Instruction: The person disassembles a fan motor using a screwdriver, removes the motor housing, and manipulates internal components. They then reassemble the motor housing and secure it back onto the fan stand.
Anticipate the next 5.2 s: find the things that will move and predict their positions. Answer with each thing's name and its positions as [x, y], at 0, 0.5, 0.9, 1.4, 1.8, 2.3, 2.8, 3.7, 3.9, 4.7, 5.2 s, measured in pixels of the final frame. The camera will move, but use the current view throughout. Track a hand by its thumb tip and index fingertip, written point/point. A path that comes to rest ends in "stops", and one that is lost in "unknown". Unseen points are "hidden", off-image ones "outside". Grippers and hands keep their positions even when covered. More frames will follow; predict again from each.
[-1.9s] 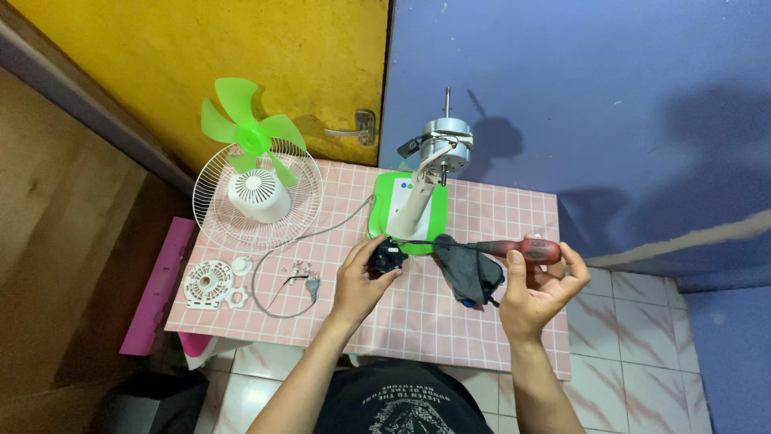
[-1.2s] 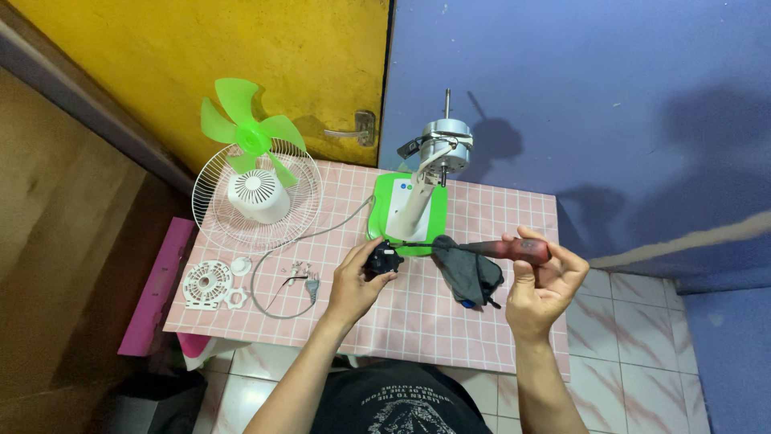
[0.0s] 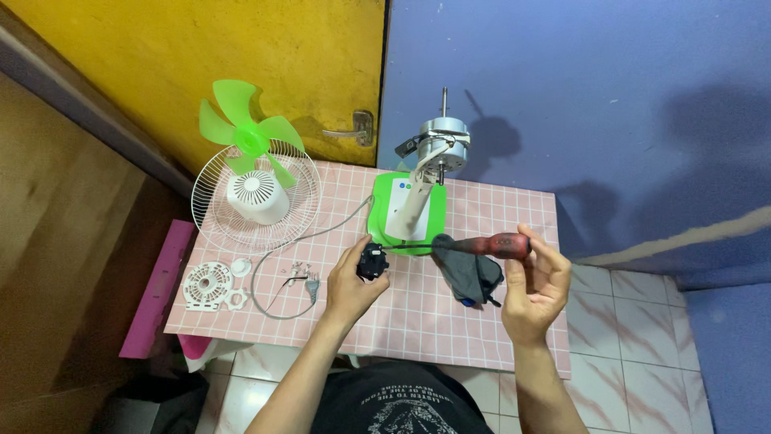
left hand: [385, 273]/[369, 233] [379, 274]/[363, 243] [377, 272]/[366, 244] [378, 275]/[369, 242] [379, 274]/[365, 248] [379, 273]/[370, 246] [378, 273]/[371, 243] [381, 278]/[375, 247] [381, 278]/[375, 246] [387, 282]/[383, 249] [386, 280]/[384, 249]

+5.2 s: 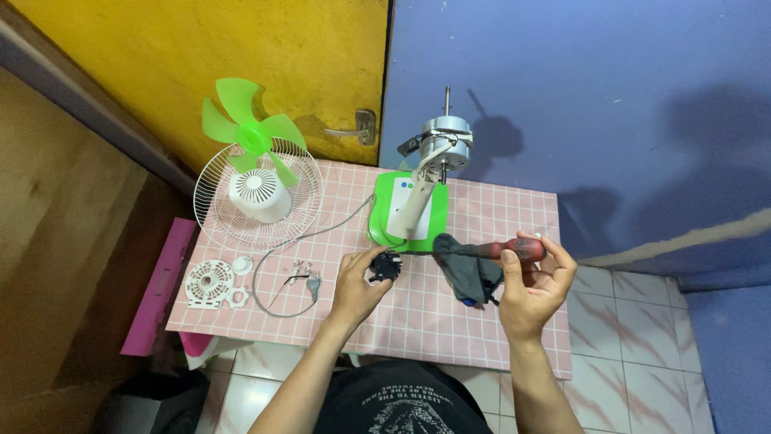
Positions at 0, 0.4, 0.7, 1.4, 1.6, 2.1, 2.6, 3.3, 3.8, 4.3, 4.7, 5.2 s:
right hand: [507, 252]/[542, 239] [507, 252]/[543, 239] [502, 254]/[540, 240] [503, 259]/[531, 241] [504, 255]/[529, 233] [507, 250]/[536, 237] [512, 251]/[535, 237] [513, 250]/[538, 232] [509, 248]/[538, 234] [513, 249]/[535, 227] [513, 243]/[533, 230] [510, 245]/[528, 219]

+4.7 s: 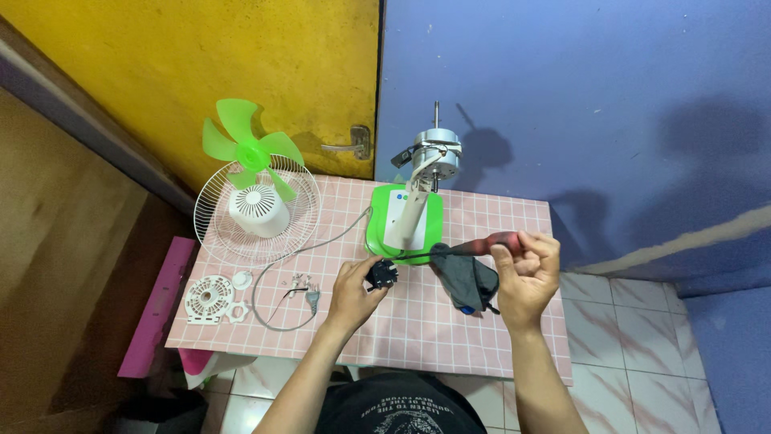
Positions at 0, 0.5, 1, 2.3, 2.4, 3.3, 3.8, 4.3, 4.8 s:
red-handled screwdriver: [465, 248] [462, 243] [459, 244] [425, 276] [426, 282] [417, 291] [427, 287] stops
small black fan gearbox: [382, 274] [382, 274] [381, 273] [357, 276] [357, 277] [385, 268] [415, 271] [426, 272] [395, 275]
left hand: [387, 286]/[381, 257] [388, 285]/[380, 256] [387, 285]/[380, 256] [365, 288]/[355, 256] [365, 289]/[355, 258] [392, 283]/[385, 250] [420, 285]/[413, 251] [427, 288]/[423, 253] [404, 288]/[392, 254]
right hand: [501, 246]/[520, 233] [499, 248]/[514, 223] [492, 242]/[512, 223] [453, 279]/[462, 274] [448, 283]/[456, 278] [435, 286]/[449, 283] [438, 279]/[436, 272] [446, 278]/[442, 274] [417, 279]/[412, 273]

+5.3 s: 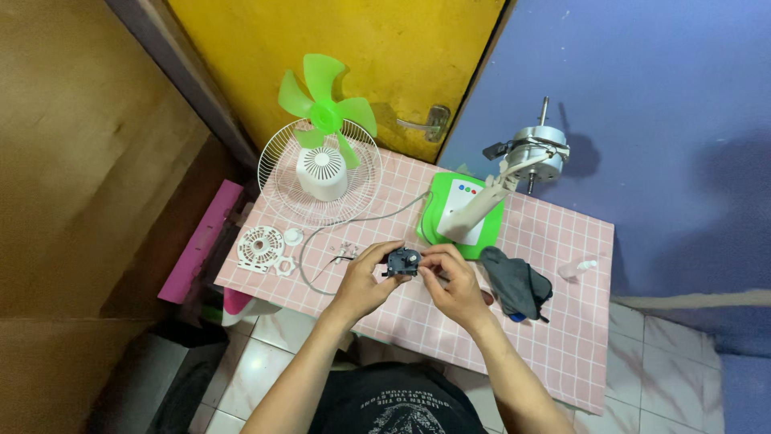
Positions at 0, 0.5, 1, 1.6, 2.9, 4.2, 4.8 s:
small black fan gearbox: [402, 262] [372, 250] [376, 244] [407, 249] [366, 256] [426, 268] [453, 280]
left hand: [408, 279]/[402, 242] [379, 265]/[376, 233] [383, 260]/[381, 229] [412, 267]/[410, 233] [367, 269]/[367, 242] [427, 285]/[431, 249] [451, 295]/[453, 270]
right hand: [421, 270]/[422, 264] [392, 257]/[393, 250] [393, 254]/[392, 247] [423, 259]/[427, 251] [403, 256]/[402, 253] [442, 262]/[440, 256] [468, 271]/[466, 265]

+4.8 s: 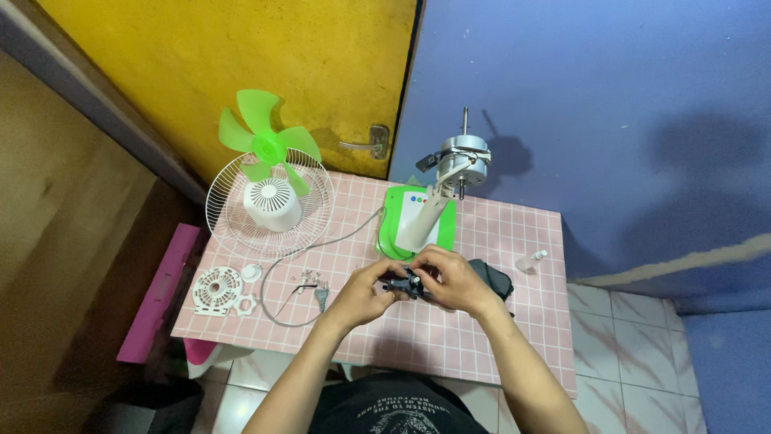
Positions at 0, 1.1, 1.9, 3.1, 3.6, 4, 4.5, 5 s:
small black fan gearbox: [405, 283] [405, 283] [368, 269] [321, 275] [373, 273] [416, 281] [428, 287] [421, 297]
left hand: [404, 298]/[403, 273] [406, 298]/[403, 276] [374, 284]/[365, 265] [325, 289]/[314, 272] [375, 288]/[366, 269] [411, 296]/[409, 275] [414, 299]/[420, 294] [410, 309]/[413, 303]
right hand: [418, 272]/[415, 267] [415, 273]/[416, 268] [399, 261]/[402, 261] [369, 266]/[368, 259] [382, 295]/[387, 261] [419, 296]/[423, 270] [430, 301]/[431, 275] [424, 308]/[423, 283]

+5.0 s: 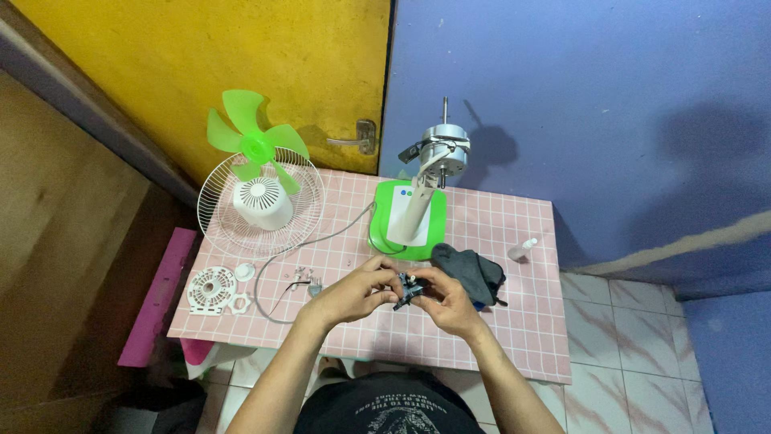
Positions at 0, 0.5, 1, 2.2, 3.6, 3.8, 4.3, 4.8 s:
small black fan gearbox: [408, 289] [403, 289] [403, 289] [403, 290] [386, 282] [386, 283] [393, 273] [403, 269]
left hand: [397, 302]/[400, 296] [389, 307]/[393, 299] [388, 308]/[395, 296] [389, 306]/[388, 296] [343, 267]/[343, 265] [342, 267]/[341, 263] [368, 282]/[370, 256] [404, 285]/[402, 246]
right hand: [413, 301]/[411, 276] [409, 300]/[404, 276] [408, 300]/[403, 277] [408, 301]/[402, 279] [388, 295]/[394, 274] [388, 297]/[393, 275] [395, 290]/[401, 266] [418, 288]/[417, 260]

